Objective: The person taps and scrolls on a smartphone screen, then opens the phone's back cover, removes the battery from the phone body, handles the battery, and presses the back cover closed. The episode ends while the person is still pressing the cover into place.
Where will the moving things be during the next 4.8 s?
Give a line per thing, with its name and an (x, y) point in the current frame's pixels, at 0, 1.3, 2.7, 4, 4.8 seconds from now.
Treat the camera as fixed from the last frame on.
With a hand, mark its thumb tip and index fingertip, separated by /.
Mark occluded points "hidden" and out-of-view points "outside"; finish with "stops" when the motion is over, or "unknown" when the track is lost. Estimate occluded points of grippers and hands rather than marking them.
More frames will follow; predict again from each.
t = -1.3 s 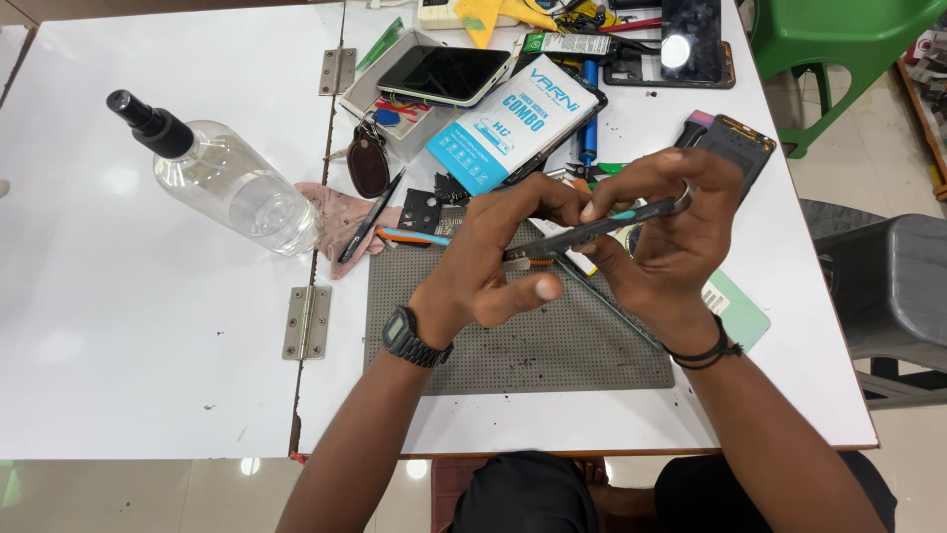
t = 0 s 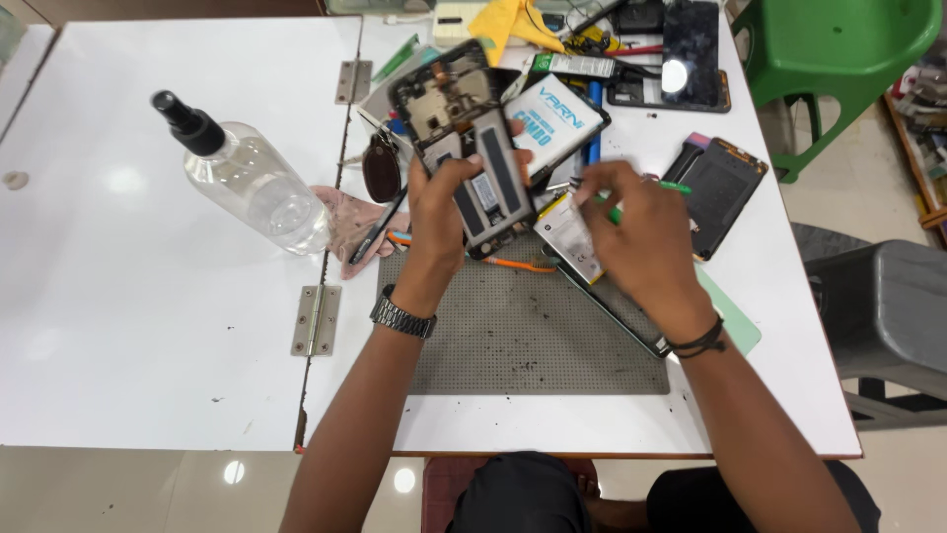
opened black smartphone body: (463, 148) (469, 166) (572, 205) (625, 264) (436, 150)
white and yellow phone battery: (571, 237) (600, 201) (665, 222) (697, 272) (517, 292)
left hand: (471, 164)/(502, 127) (449, 157)/(505, 132) (578, 223)/(570, 175) (597, 288)/(596, 246) (470, 172)/(460, 130)
right hand: (587, 205)/(587, 181) (609, 195)/(610, 157) (600, 226)/(656, 192) (616, 279)/(693, 221) (489, 337)/(511, 263)

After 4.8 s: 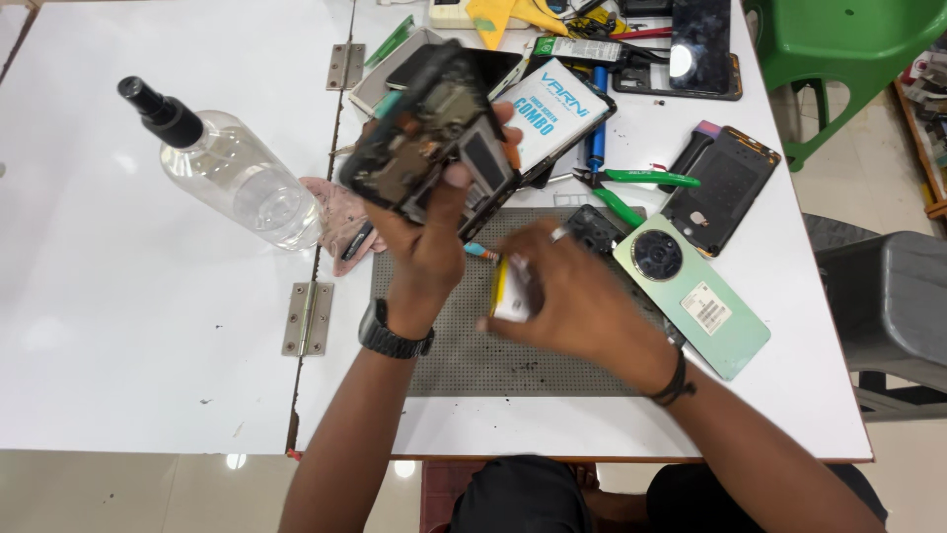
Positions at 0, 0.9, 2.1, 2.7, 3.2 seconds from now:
opened black smartphone body: (432, 141) (598, 217) (615, 250) (611, 257) (622, 267)
white and yellow phone battery: (516, 287) (518, 342) stops
left hand: (468, 164)/(458, 119) (571, 246)/(577, 210) (573, 271)/(587, 232) (576, 273)/(581, 231) (571, 298)/(597, 247)
right hand: (488, 333)/(511, 256) (584, 237)/(611, 237) (613, 256)/(639, 268) (598, 263)/(717, 209) (612, 277)/(718, 207)

